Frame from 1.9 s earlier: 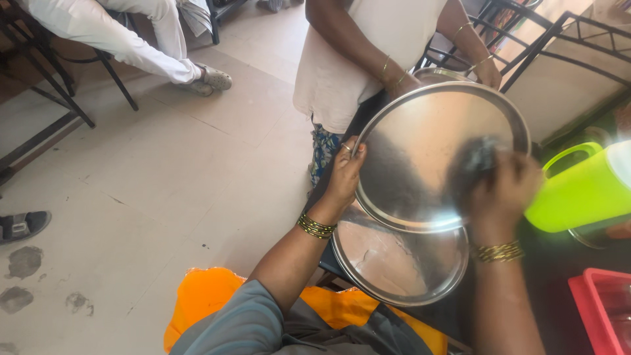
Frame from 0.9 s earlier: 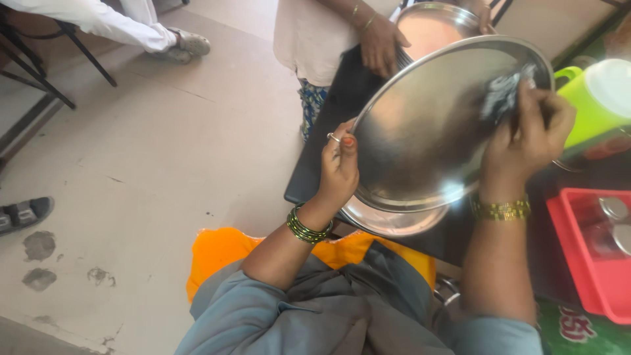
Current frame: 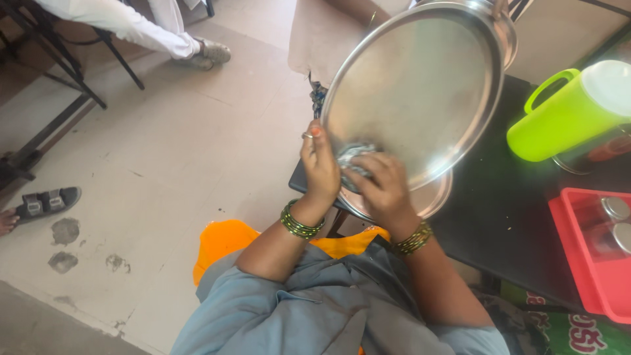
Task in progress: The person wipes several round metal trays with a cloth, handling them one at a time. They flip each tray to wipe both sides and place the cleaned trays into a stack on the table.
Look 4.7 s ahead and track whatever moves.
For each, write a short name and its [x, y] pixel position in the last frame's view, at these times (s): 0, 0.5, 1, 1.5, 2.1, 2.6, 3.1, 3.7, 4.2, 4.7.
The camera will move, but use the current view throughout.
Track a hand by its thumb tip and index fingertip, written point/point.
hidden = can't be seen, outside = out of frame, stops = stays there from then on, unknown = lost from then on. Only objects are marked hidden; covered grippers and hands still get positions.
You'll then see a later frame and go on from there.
round steel tray: [412, 99] [413, 102] [396, 103] [400, 109] [410, 97] [446, 143] [455, 163] [424, 133] [390, 125] [398, 126]
small crumpled grey wad: [355, 160] [363, 175] [392, 177] [456, 129] [396, 202] [532, 177] [417, 179] [397, 177] [372, 193] [424, 163]
left hand: [318, 130]/[338, 127] [320, 136]/[338, 132] [308, 135]/[325, 141] [313, 140]/[328, 134] [333, 134]/[341, 113] [370, 162]/[367, 136] [384, 182]/[384, 189] [345, 154]/[368, 163] [308, 141]/[338, 142] [327, 156]/[341, 177]
right hand: [362, 172]/[353, 164] [371, 180]/[362, 170] [409, 175]/[409, 162] [452, 144]/[450, 130] [388, 188]/[393, 174] [553, 174]/[543, 164] [426, 173]/[423, 155] [400, 186]/[390, 166] [369, 212]/[368, 183] [403, 188]/[421, 150]

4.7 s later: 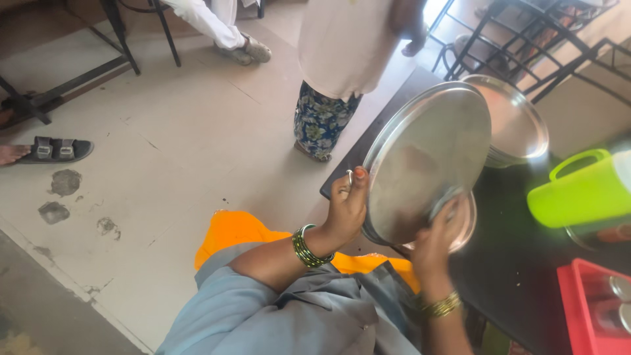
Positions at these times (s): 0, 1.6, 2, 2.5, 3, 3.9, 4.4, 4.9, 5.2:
round steel tray: [427, 164] [484, 167] [475, 173] [493, 148] [520, 117] [511, 105] stops
small crumpled grey wad: [449, 204] hidden hidden hidden hidden [538, 206] [533, 211] [526, 216] [527, 215]
left hand: [360, 175]/[365, 198] [424, 212]/[427, 206] [420, 221]/[412, 228] [393, 166]/[391, 166] [382, 188]/[377, 159] [375, 183]/[374, 158] [378, 179]/[373, 160] [384, 177]/[373, 147] [381, 178]/[373, 151]
right hand: [423, 223]/[447, 191] [464, 184]/[476, 166] [476, 189]/[480, 172] [523, 202]/[512, 195] [524, 136]/[518, 134] [531, 200]/[543, 191] [529, 205]/[540, 193] stops

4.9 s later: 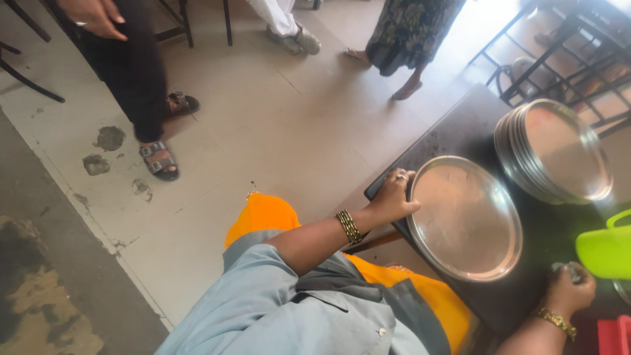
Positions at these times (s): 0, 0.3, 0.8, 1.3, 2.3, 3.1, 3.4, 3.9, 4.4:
round steel tray: [464, 218] [464, 218] [464, 218] [464, 218] [464, 218] [464, 218] [464, 218] [461, 214] [564, 196]
white printed wiping cloth: hidden hidden hidden hidden [507, 27] [550, 151] [609, 257] [526, 279] [537, 286]
left hand: [420, 202]/[414, 170] [416, 202]/[412, 173] [410, 204]/[409, 177] [409, 200]/[406, 176] [412, 198]/[410, 176] [410, 198]/[410, 177] [410, 191]/[407, 177] [415, 173]/[412, 173] [499, 199]/[508, 190]
right hand: [566, 257]/[579, 249] [568, 257]/[581, 252] [562, 257]/[571, 254] [563, 264]/[577, 259] [562, 119]/[530, 116] [580, 132]/[580, 133] [603, 243]/[603, 249] [513, 282]/[519, 275] [528, 286]/[536, 289]

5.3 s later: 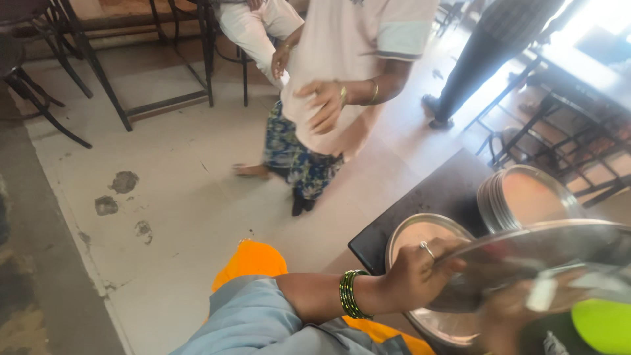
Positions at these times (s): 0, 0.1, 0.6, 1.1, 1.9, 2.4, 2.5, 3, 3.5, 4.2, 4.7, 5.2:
round steel tray: [537, 264] [533, 237] [512, 260] [520, 270] [521, 240] [488, 249] [481, 246] [475, 252] [488, 271] [551, 213] stops
white printed wiping cloth: [547, 291] [516, 280] [530, 268] [534, 265] [547, 354] [602, 354] [571, 332] [562, 267] outside [582, 249] [541, 300] [507, 329]
left hand: [459, 262]/[465, 244] [455, 247]/[460, 229] [468, 259]/[471, 244] [475, 272]/[478, 258] [458, 246]/[443, 203] [410, 221]/[422, 241] [413, 222]/[431, 240] [395, 242]/[400, 246] [403, 267]/[387, 283] [396, 251]/[390, 222] [389, 244]/[388, 235] [390, 243]/[387, 233]
right hand: [524, 275]/[568, 272] [472, 273]/[510, 266] [522, 242]/[562, 235] [493, 254]/[534, 248] [515, 305]/[546, 309] outside [528, 339]/[558, 311] [511, 278]/[544, 261] [531, 267]/[562, 238] [558, 247]/[566, 244] [525, 307]/[539, 302] [498, 330]/[509, 332]

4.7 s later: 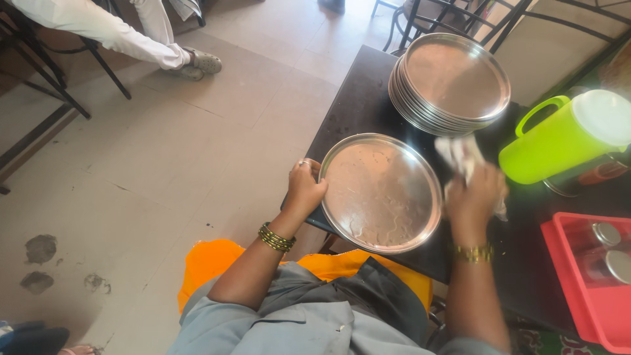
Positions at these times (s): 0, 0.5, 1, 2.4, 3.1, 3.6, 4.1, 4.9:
round steel tray: [456, 77] [456, 77] [453, 77] [453, 95] stops
round steel tray: [381, 192] [381, 192] [382, 194] [379, 157] [391, 167] [384, 168] [375, 163] [384, 164]
white printed wiping cloth: [465, 163] [449, 199] [496, 114] [398, 188] [375, 154] [425, 143] [372, 214] [413, 145]
left hand: [323, 178]/[319, 169] [325, 176]/[320, 167] [327, 178]/[322, 172] [338, 142]/[327, 135] [344, 165]/[340, 146] [347, 175]/[340, 150] [326, 170]/[321, 149] [341, 169]/[336, 147]
right hand: [453, 176]/[463, 167] [441, 204]/[451, 201] [466, 110]/[463, 109] [377, 202]/[380, 193] [354, 194]/[358, 160] [402, 150]/[421, 127] [363, 224]/[365, 209] [404, 148]/[419, 125]

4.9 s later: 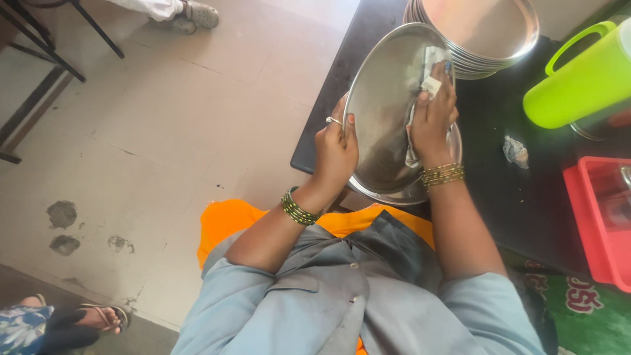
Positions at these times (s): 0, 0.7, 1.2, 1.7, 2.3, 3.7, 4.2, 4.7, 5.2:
round steel tray: [399, 108] [399, 118] [394, 114] [375, 77] [434, 30] [505, 28] stops
round steel tray: [409, 189] [409, 189] [409, 189] [409, 189] [409, 189] [432, 128] [491, 64] [455, 100] [438, 95]
white printed wiping cloth: [430, 89] [358, 133] [493, 78] [400, 135] [485, 165] [497, 185] [503, 187] stops
left hand: [352, 117]/[347, 93] [334, 111]/[332, 95] [324, 99]/[326, 88] [288, 97]/[288, 83] [357, 35]/[351, 39] [357, 71]/[348, 57] [392, 98]/[392, 101] [361, 126]/[361, 133] [355, 117]/[347, 111]
right hand: [420, 92]/[437, 65] [350, 170]/[343, 149] [474, 101]/[462, 96] [396, 164]/[386, 143] [487, 176]/[499, 152] [514, 188]/[520, 172] [533, 184]/[519, 162] stops

